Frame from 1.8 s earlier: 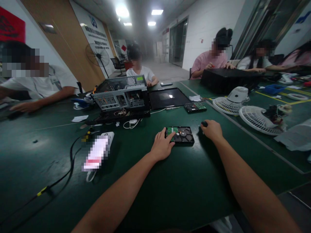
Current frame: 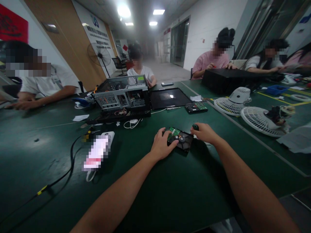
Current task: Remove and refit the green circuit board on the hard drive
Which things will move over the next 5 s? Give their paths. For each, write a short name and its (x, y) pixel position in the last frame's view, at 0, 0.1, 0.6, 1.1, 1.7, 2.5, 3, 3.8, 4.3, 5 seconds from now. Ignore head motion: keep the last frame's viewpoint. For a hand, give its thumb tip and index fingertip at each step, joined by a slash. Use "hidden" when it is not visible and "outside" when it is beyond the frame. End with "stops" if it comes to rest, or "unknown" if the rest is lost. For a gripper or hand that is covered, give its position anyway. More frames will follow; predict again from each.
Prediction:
black hard drive with green circuit board: (180, 139) (179, 140) (178, 145) (178, 145) (179, 145) (179, 145) (180, 147) stops
screwdriver with green and black handle: (197, 128) (198, 129) (195, 135) (193, 131) (191, 130) (188, 130) (187, 131) (188, 131) (187, 132) (196, 121)
left hand: (177, 140)/(172, 133) (171, 134)/(166, 130) (165, 133)/(164, 130) (166, 133)/(167, 131) (170, 135)/(171, 133) (173, 138)/(175, 135) (174, 139)/(177, 137) stops
right hand: (191, 130)/(193, 132) (191, 130)/(193, 134) (188, 139)/(189, 141) (188, 134)/(191, 136) (186, 133)/(190, 135) (182, 132)/(182, 131) (181, 133)/(182, 133) (182, 133)/(182, 133) (182, 133)/(184, 135) (191, 118)/(193, 116)

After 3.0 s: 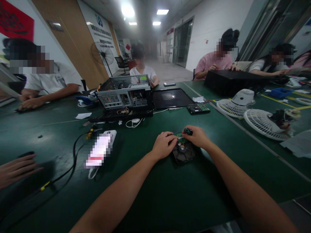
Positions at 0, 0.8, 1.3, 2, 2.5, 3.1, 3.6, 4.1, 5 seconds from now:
screwdriver with green and black handle: (190, 132) (191, 132) (189, 133) (198, 122) (193, 124) (191, 124) (191, 124) stops
left hand: (176, 140)/(179, 138) (177, 140)/(179, 138) (177, 140)/(179, 138) (176, 140)/(179, 138) (177, 141)/(179, 138) (177, 141)/(180, 137) (177, 141)/(179, 137) (174, 138)/(176, 133) (167, 135)/(171, 133)
right hand: (184, 134)/(184, 133) (184, 133)/(184, 134) (184, 134)/(186, 136) (194, 119)/(195, 117) (190, 122)/(191, 120) (188, 123)/(191, 116) (186, 125)/(189, 118) (189, 124)/(192, 113) (190, 124)/(192, 114)

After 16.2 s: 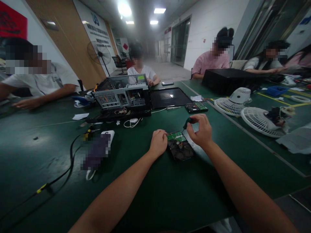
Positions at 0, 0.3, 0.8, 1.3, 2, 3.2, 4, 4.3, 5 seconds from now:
left hand: (164, 135)/(168, 135) (164, 134)/(168, 135) (164, 134)/(168, 134) (164, 133)/(168, 134) (153, 128)/(149, 122) (161, 131)/(164, 131) (166, 136)/(168, 134) stops

